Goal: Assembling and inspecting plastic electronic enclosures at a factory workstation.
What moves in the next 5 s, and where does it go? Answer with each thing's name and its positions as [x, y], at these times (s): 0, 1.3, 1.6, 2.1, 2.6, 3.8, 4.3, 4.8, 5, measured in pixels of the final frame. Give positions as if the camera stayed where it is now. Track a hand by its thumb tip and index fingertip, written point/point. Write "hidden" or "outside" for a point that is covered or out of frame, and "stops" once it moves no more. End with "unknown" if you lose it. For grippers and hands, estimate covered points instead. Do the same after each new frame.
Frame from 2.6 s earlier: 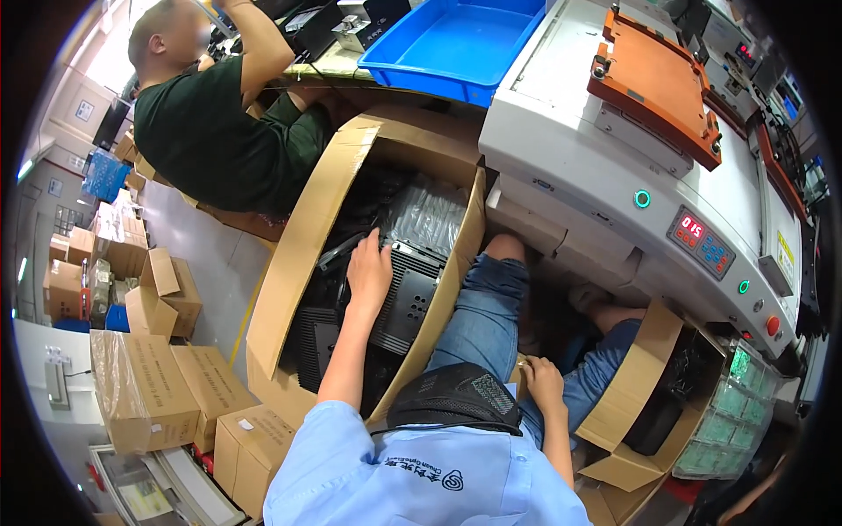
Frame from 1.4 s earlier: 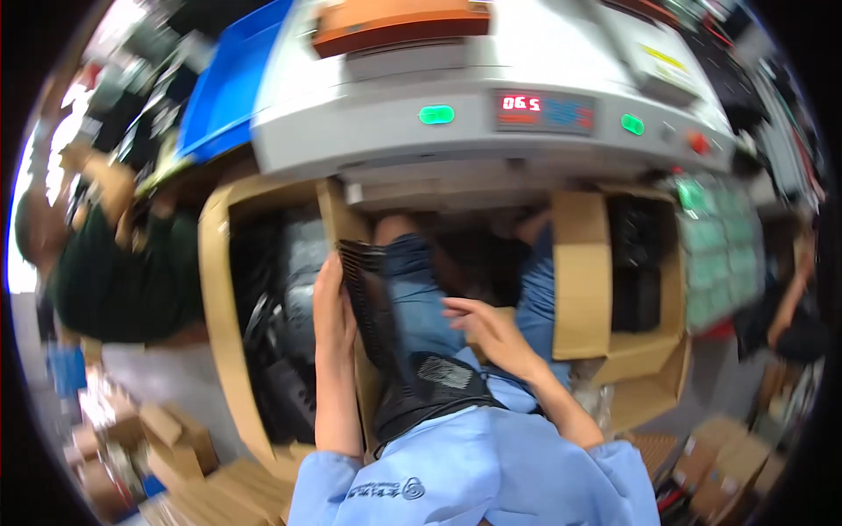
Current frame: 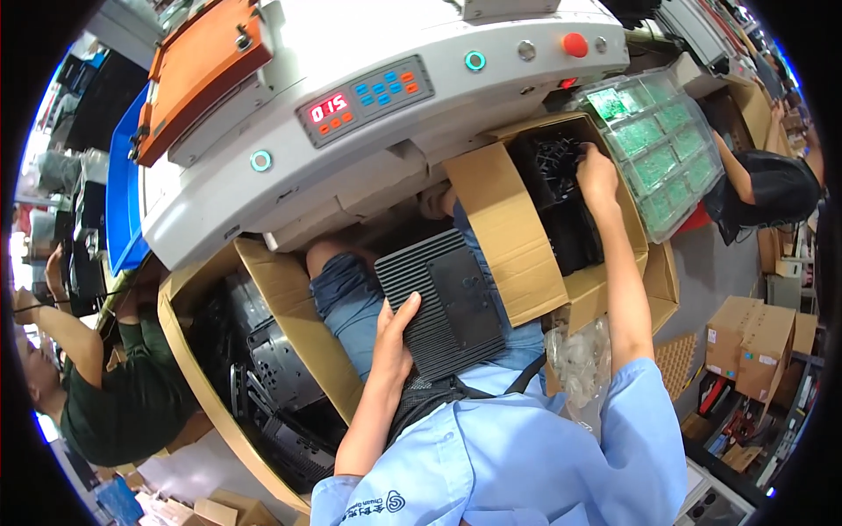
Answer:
black ribbed enclosure panel: [439, 304] [422, 291] [425, 303] [427, 291] [418, 296] [417, 303] [430, 293] [432, 284] [433, 283]
small black plastic insert: [580, 149] [463, 268] [460, 292] hidden hidden hidden hidden hidden hidden
left hand: [414, 296]/[414, 282] [408, 301]/[404, 281] [391, 315]/[390, 290] [371, 384]/[387, 360] [374, 377]/[388, 357] [383, 363]/[390, 362] [430, 364]/[411, 370] [440, 360]/[437, 360] [440, 360]/[440, 358]
right hand: [583, 159]/[583, 147] [467, 276]/[472, 258] [457, 297]/[446, 277] [449, 285]/[437, 267] [440, 288]/[429, 274] [434, 292]/[423, 279] [449, 282]/[438, 266] [455, 277]/[445, 261] [457, 276]/[447, 261]

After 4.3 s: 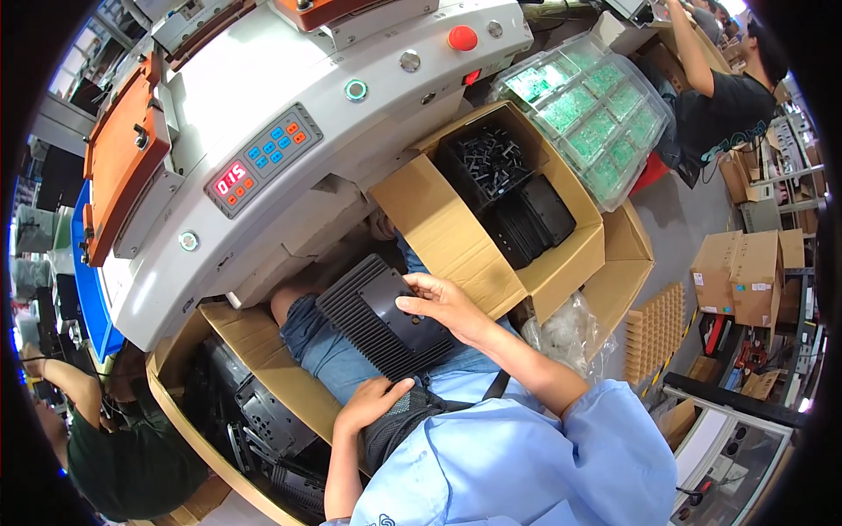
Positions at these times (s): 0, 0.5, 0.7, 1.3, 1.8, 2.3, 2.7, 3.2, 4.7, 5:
black ribbed enclosure panel: [385, 318] [385, 309] [387, 308] [439, 267] [448, 248] [447, 246] [439, 252] [422, 264] [414, 282] [413, 282]
left hand: [409, 384]/[395, 392] [417, 378]/[416, 378] [417, 378]/[418, 375] [347, 396]/[355, 393] [345, 412]/[383, 422] [394, 457]/[379, 425] [395, 454]/[371, 426] [389, 451]/[373, 428] [367, 431]/[370, 420] [382, 437]/[370, 420]
right hand: [401, 305]/[389, 290] [406, 298]/[394, 283] [407, 297]/[396, 283] [474, 245]/[466, 223] [485, 225]/[472, 212] [479, 222]/[468, 210] [466, 229]/[458, 214] [443, 240]/[435, 228] [431, 253]/[420, 243] [430, 255]/[420, 244]

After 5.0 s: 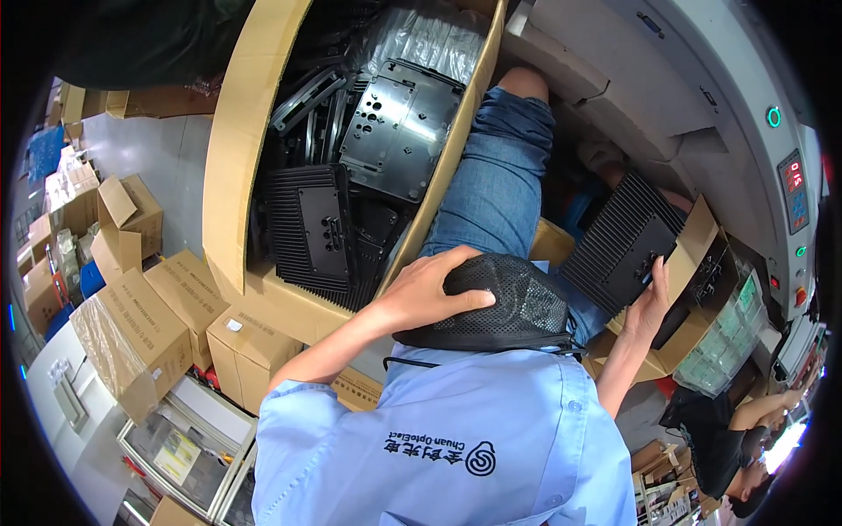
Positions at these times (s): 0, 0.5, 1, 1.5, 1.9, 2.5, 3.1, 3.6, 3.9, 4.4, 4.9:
black ribbed enclosure panel: [624, 243] [624, 246] [618, 243] [604, 233] [603, 220] [590, 226] [604, 237] [618, 231] [634, 249] [622, 238] [608, 222]
small black cover plate: hidden hidden hidden hidden hidden [668, 313] [657, 306] [693, 346] [655, 265] [639, 251] [630, 238]
small black plastic insert: hidden hidden hidden hidden hidden [610, 241] [626, 258] [641, 253] hidden hidden hidden
left hand: [489, 295]/[480, 259] [489, 287]/[484, 262] [482, 255]/[479, 233] [567, 200]/[575, 193] [575, 219]/[584, 175] [583, 223]/[585, 185] [593, 243]/[597, 202] [603, 242]/[606, 200] [607, 260]/[617, 210] [600, 251]/[615, 196] [600, 229]/[603, 173]
right hand: [660, 262]/[660, 246] [657, 263]/[659, 246] [653, 259]/[654, 248] [639, 245]/[634, 227] [638, 241]/[633, 215] [674, 311]/[682, 313] [643, 307]/[661, 316] [684, 349]/[686, 347] [651, 285]/[671, 268] [637, 262]/[657, 241] [614, 254]/[640, 244]

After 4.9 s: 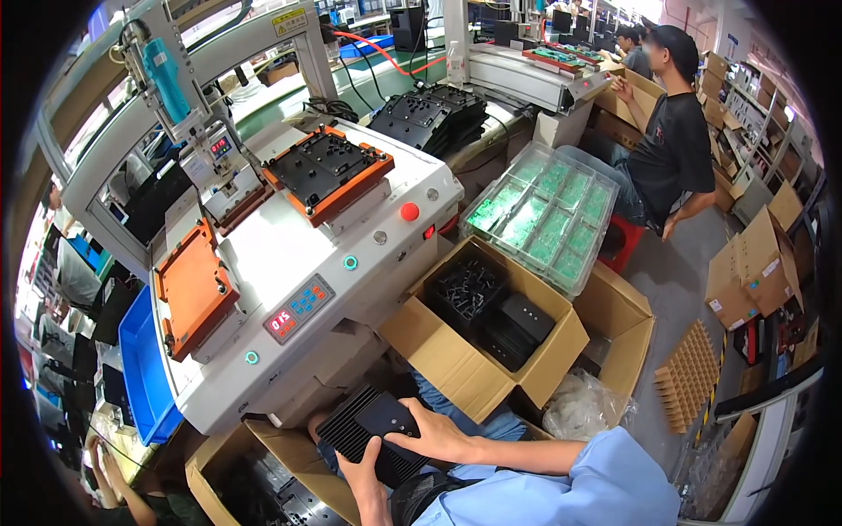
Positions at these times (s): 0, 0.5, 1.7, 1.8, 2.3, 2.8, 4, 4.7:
black ribbed enclosure panel: [374, 434] [398, 436] [325, 393] [296, 345] [194, 255] [206, 272] [202, 272] [186, 289]
small black cover plate: [387, 418] [413, 427] hidden hidden hidden hidden hidden hidden
left hand: [377, 440]/[348, 425] [396, 442]/[363, 426] [326, 455]/[322, 449] [313, 446]/[301, 434] [300, 457]/[286, 439] [236, 398]/[210, 369] [257, 296]/[212, 264] [247, 298]/[212, 268]
right hand: [390, 437]/[401, 401] [396, 408]/[402, 393] [383, 347]/[374, 341] [358, 286]/[344, 286] [193, 217]/[199, 224] [219, 241]/[233, 241] [211, 220]/[210, 204] [233, 286]/[227, 274]

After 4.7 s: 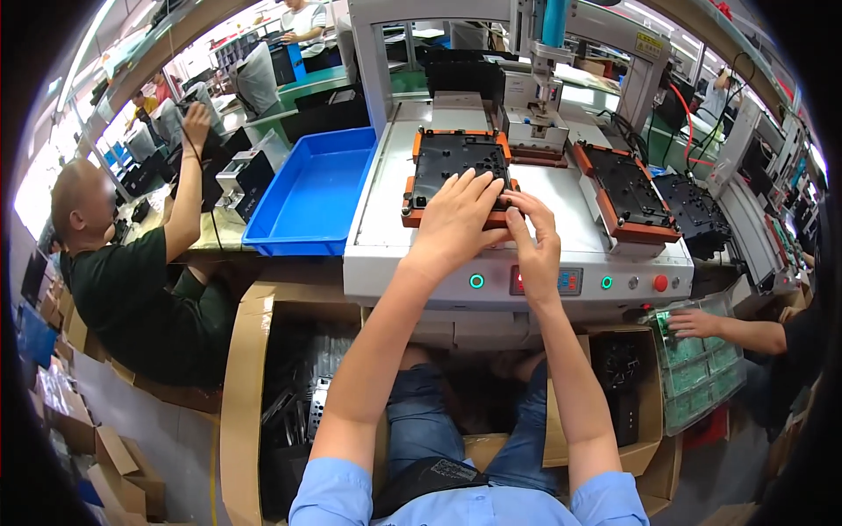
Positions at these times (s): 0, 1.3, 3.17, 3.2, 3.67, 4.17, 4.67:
black ribbed enclosure panel: [459, 172] [482, 145] stops
left hand: [502, 228]/[497, 179] [445, 295]/[446, 271] [469, 401]/[472, 390] [471, 398]/[472, 387] [479, 348]/[473, 346] [508, 358]/[505, 343] [535, 368]/[541, 352]
right hand: [513, 213]/[510, 197] [590, 406]/[581, 406] [570, 380]/[581, 380] [572, 380]/[582, 380] [575, 379]/[584, 376] [571, 379]/[578, 377] [542, 369]/[557, 352]

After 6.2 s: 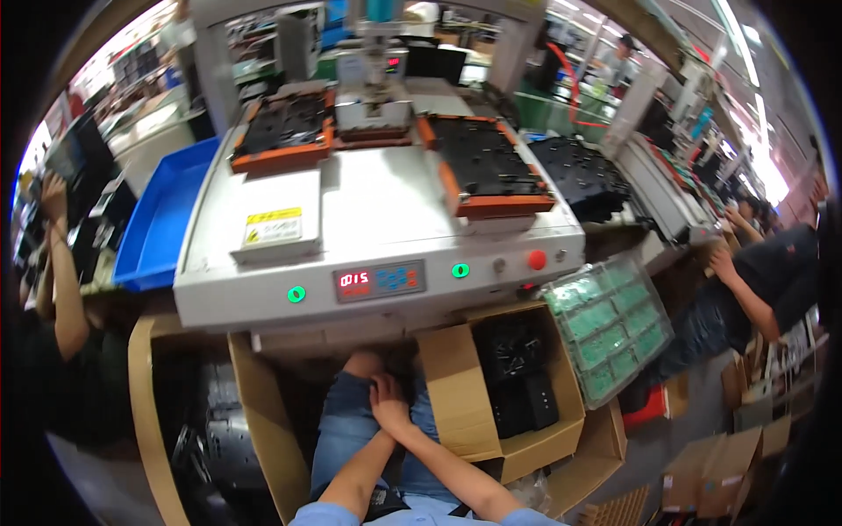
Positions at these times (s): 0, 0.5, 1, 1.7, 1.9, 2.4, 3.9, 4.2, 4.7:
black ribbed enclosure panel: [484, 156] [484, 156] [484, 156] [484, 156] [484, 156] [489, 156] [518, 132] [635, 161] [584, 172]
left hand: [449, 391]/[456, 376] [430, 413]/[434, 399] [423, 421]/[429, 407] [401, 412]/[410, 399] [382, 423]/[393, 409] [257, 392]/[237, 381] [256, 396]/[242, 386] [256, 396]/[242, 398] [244, 401]/[231, 394]
right hand: [372, 388]/[376, 376] [374, 387]/[376, 375] [372, 387]/[375, 376] [371, 388]/[373, 374] [363, 406]/[357, 393] [553, 175]/[553, 173] [560, 134]/[557, 138] [652, 166]/[654, 170] [628, 167]/[642, 177]

